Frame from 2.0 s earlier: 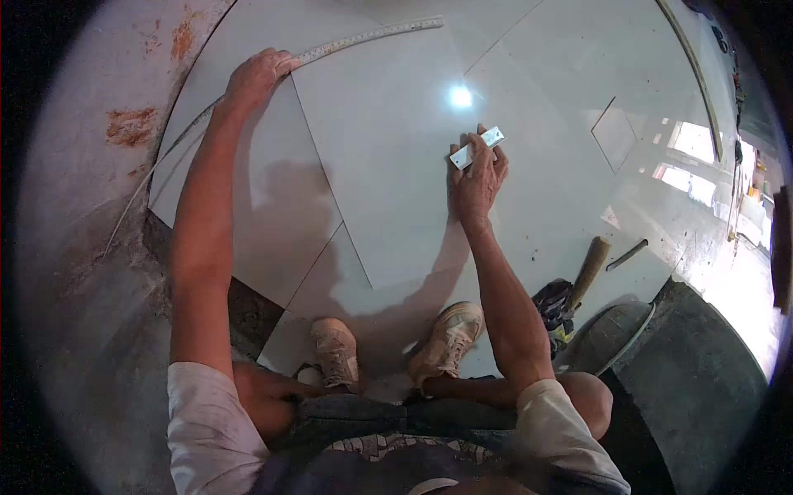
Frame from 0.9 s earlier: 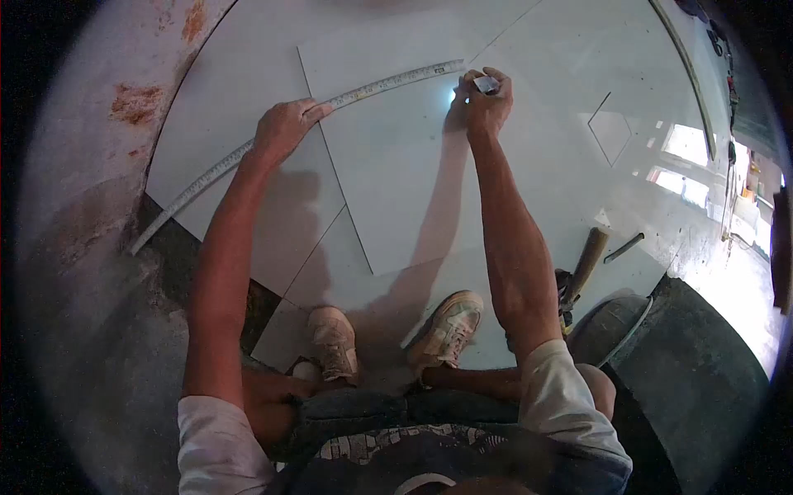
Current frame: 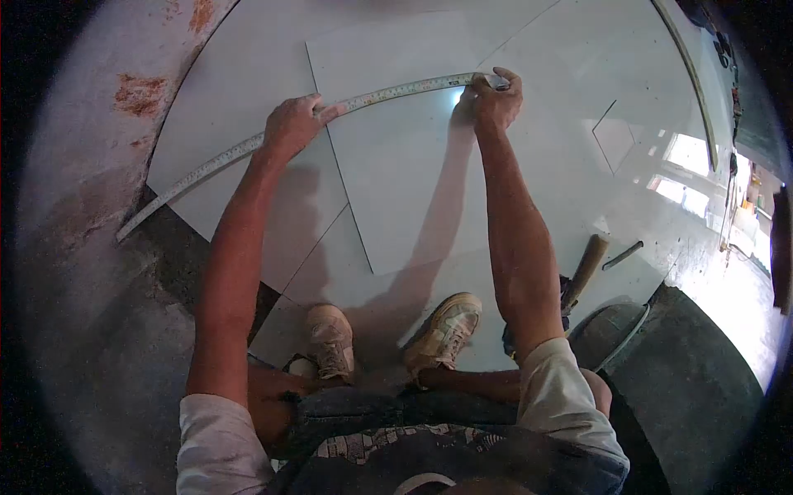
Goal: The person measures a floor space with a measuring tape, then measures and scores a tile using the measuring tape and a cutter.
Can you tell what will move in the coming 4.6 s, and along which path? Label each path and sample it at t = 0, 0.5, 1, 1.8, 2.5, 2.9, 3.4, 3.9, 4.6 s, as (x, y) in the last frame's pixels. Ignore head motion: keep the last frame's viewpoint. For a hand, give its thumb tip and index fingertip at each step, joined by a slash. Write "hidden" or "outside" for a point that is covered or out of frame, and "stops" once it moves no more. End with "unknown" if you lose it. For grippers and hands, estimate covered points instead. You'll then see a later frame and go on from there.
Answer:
small rectangular metal tile cutter: (497, 82) (494, 80) (494, 80) (494, 81) (516, 61) (533, 86) (434, 64) (430, 48) (468, 85)
left hand: (344, 108)/(314, 113) (342, 107)/(327, 103) (338, 105)/(345, 92) (349, 110)/(376, 90) stops
right hand: (473, 79)/(496, 71) (472, 77)/(492, 72) (473, 77)/(491, 70) (471, 79)/(491, 71) (523, 51)/(518, 40) (514, 68)/(516, 64) (405, 68)/(412, 59) (402, 58)/(412, 58) (427, 81)/(450, 55)

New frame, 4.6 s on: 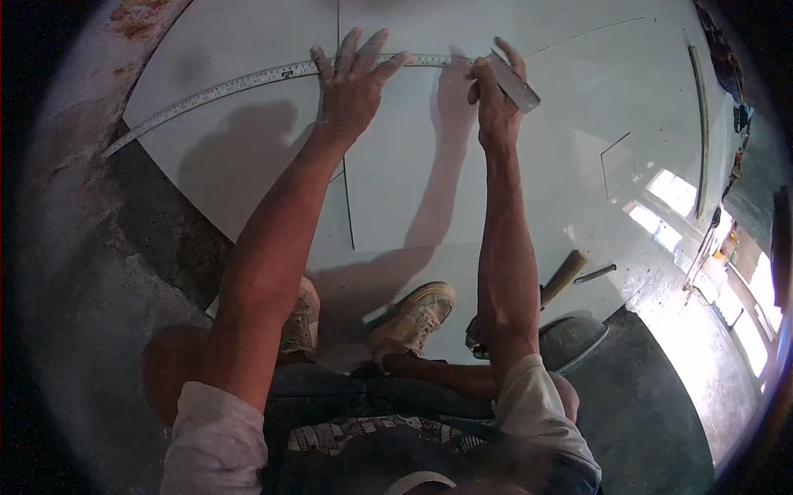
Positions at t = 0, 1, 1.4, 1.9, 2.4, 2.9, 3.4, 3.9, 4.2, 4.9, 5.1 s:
long white measuring tape strip: (301, 68) (300, 69) (296, 70) (293, 72) (298, 70) (294, 70) (294, 71) (299, 69) (297, 71) (329, 168) (316, 197)
small rectangular metal tile cutter: (512, 82) (445, 57) (437, 57) (433, 56) (431, 59) (430, 56) (431, 59) (432, 54) (547, 92) (490, 245) (503, 261)
left hand: (371, 72)/(407, 54) (374, 71)/(405, 56) (374, 71)/(404, 57) (373, 72)/(402, 58) (374, 72)/(406, 55) (376, 74)/(405, 55) (379, 74)/(400, 57) (373, 68)/(406, 50) (377, 75)/(398, 51) (476, 232)/(486, 228) (408, 164)/(424, 145)
right hand: (473, 64)/(500, 45) (436, 63)/(459, 61) (432, 62)/(450, 63) (429, 67)/(449, 59) (421, 69)/(443, 64) (421, 70)/(445, 61) (421, 73)/(445, 65) (423, 69)/(446, 64) (531, 90)/(546, 84) (497, 251)/(492, 231) (492, 262)/(502, 245)

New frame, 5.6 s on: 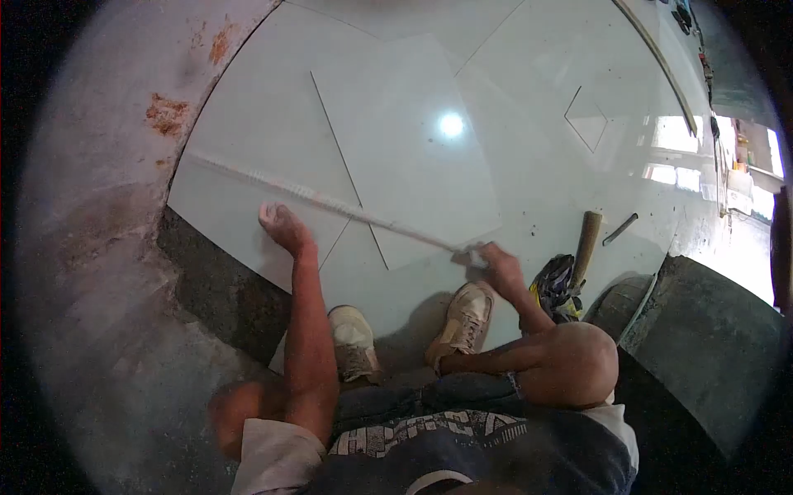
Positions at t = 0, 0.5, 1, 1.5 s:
long white measuring tape strip: (332, 207) (514, 92) (507, 117) (507, 115)
small rectangular metal tile cutter: (476, 257) (552, 224) (521, 207) (504, 192)
left hand: (277, 204)/(266, 202) (380, 199)/(355, 190) (379, 203)/(355, 202) (368, 200)/(352, 202)
right hand: (476, 267)/(479, 250) (545, 221)/(553, 217) (516, 209)/(524, 192) (495, 194)/(497, 200)

